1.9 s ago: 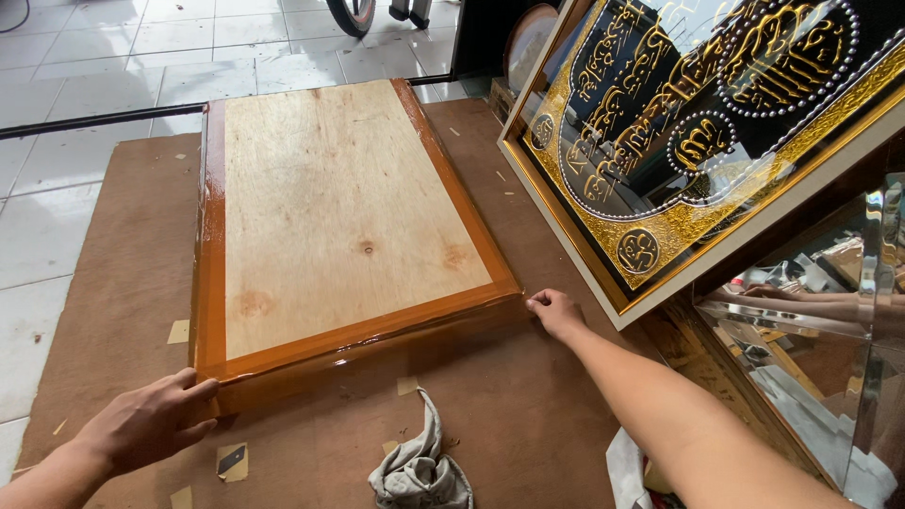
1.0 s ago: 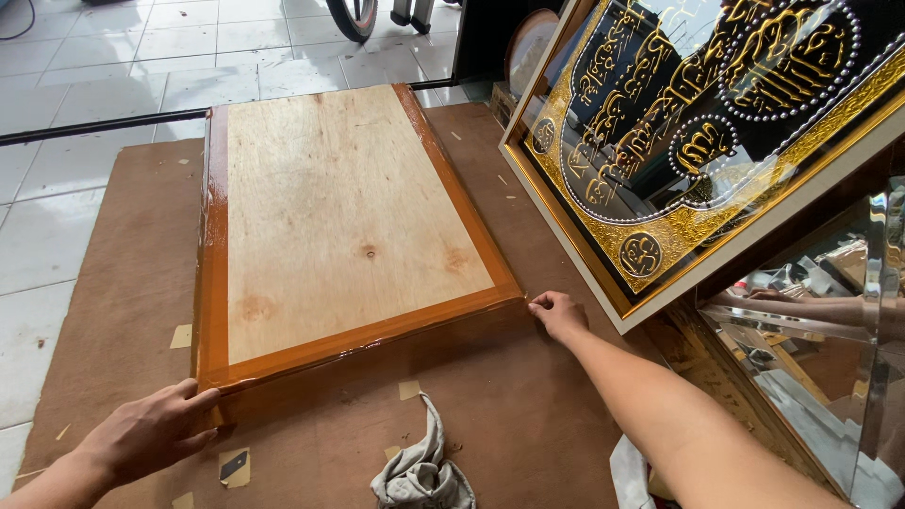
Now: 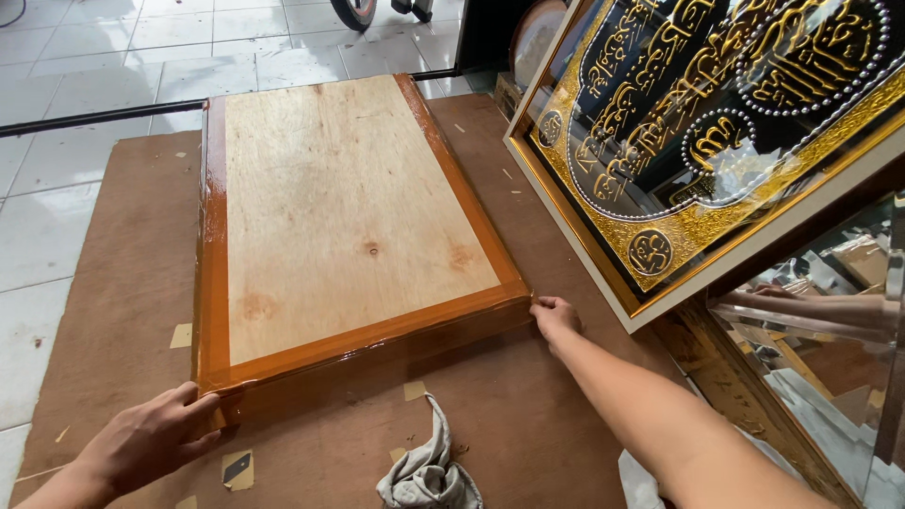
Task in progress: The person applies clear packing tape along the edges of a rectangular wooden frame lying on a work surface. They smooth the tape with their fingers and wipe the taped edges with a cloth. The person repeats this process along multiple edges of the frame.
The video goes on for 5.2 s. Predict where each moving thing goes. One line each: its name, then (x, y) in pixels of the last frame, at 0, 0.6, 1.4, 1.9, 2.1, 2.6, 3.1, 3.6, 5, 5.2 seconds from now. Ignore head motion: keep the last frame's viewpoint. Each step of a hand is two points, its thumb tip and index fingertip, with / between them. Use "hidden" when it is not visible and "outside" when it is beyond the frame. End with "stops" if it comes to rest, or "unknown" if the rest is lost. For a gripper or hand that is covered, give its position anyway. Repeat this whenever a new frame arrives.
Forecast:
roll of brown packing tape: (206, 420) (214, 426) (113, 470) (125, 465) (130, 456) (161, 441) (97, 474) (133, 454) outside outside
left hand: (216, 437)/(214, 412) (228, 437)/(223, 414) (129, 485)/(123, 464) (146, 470)/(148, 448) (152, 461)/(154, 438) (167, 439)/(171, 426) (116, 479)/(122, 458) (146, 460)/(151, 440) outside/(73, 494) outside/(82, 492)
right hand: (532, 307)/(538, 301) (541, 296)/(542, 309) (508, 252)/(516, 259) (271, 352)/(282, 344) (266, 370)/(278, 362) (230, 435)/(225, 421) (251, 459)/(214, 446) (249, 465)/(211, 449) (326, 411)/(304, 402) (384, 364)/(358, 350)

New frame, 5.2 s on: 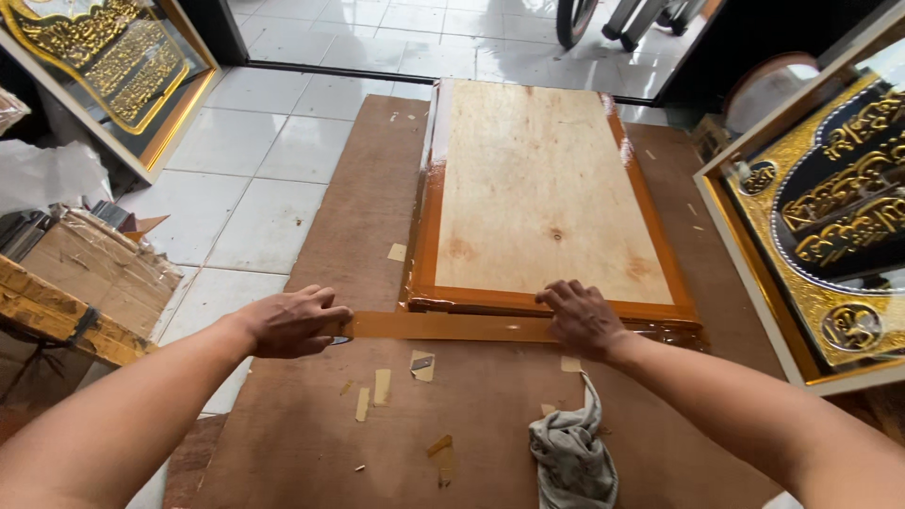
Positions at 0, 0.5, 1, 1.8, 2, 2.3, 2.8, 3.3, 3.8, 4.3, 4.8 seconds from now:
roll of brown packing tape: (328, 329) (347, 321) (351, 324) (360, 326) (363, 326) (363, 322) stops
crumpled grey cloth: (573, 452) (573, 452) (573, 452) (573, 452) (573, 452) (573, 452) (574, 415) (689, 344) (488, 327) (702, 350) (558, 342)
left hand: (329, 339)/(341, 320) (354, 331)/(356, 319) (356, 332)/(360, 321) (359, 328)/(366, 319) (361, 323)/(367, 319) (366, 325)/(367, 314) (363, 331)/(361, 312) (355, 319)/(357, 315) (363, 320)/(365, 314) stops
right hand: (557, 323)/(539, 303) (533, 342)/(524, 326) (480, 344)/(469, 331) (465, 345)/(456, 335) (464, 350)/(457, 338) (493, 413)/(490, 394) (570, 389)/(579, 384) (658, 334)/(664, 327) (470, 345)/(465, 335) (678, 364)/(669, 346) (553, 361)/(527, 340)

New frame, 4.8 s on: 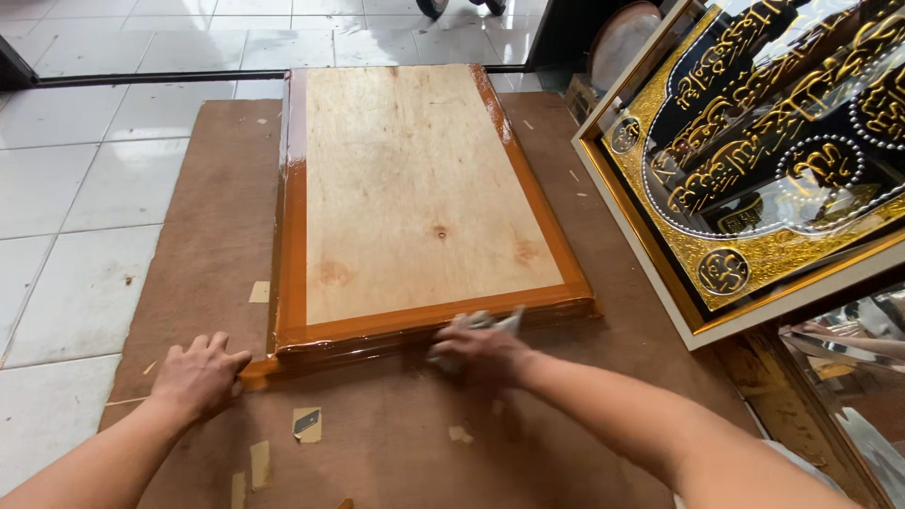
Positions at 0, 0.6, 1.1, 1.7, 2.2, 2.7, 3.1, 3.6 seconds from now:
roll of brown packing tape: (235, 378) (232, 377) (235, 381) (227, 369) (254, 352) (197, 379) (224, 382) (233, 379)
crumpled grey cloth: (474, 336) (536, 325) (305, 370) (430, 339) (505, 317) (519, 318) stops
left hand: (233, 381)/(240, 365) (236, 380)/(238, 369) (242, 382)/(245, 369) (235, 396)/(245, 364) (268, 391)/(277, 337) (215, 394)/(215, 378) (237, 396)/(239, 376) (237, 380)/(245, 374)
right hand: (462, 370)/(430, 354) (522, 351)/(509, 338) (318, 400)/(254, 398) (437, 367)/(409, 360) (508, 353)/(485, 342) (517, 353)/(498, 345) (521, 358)/(494, 351) (512, 358)/(492, 348)

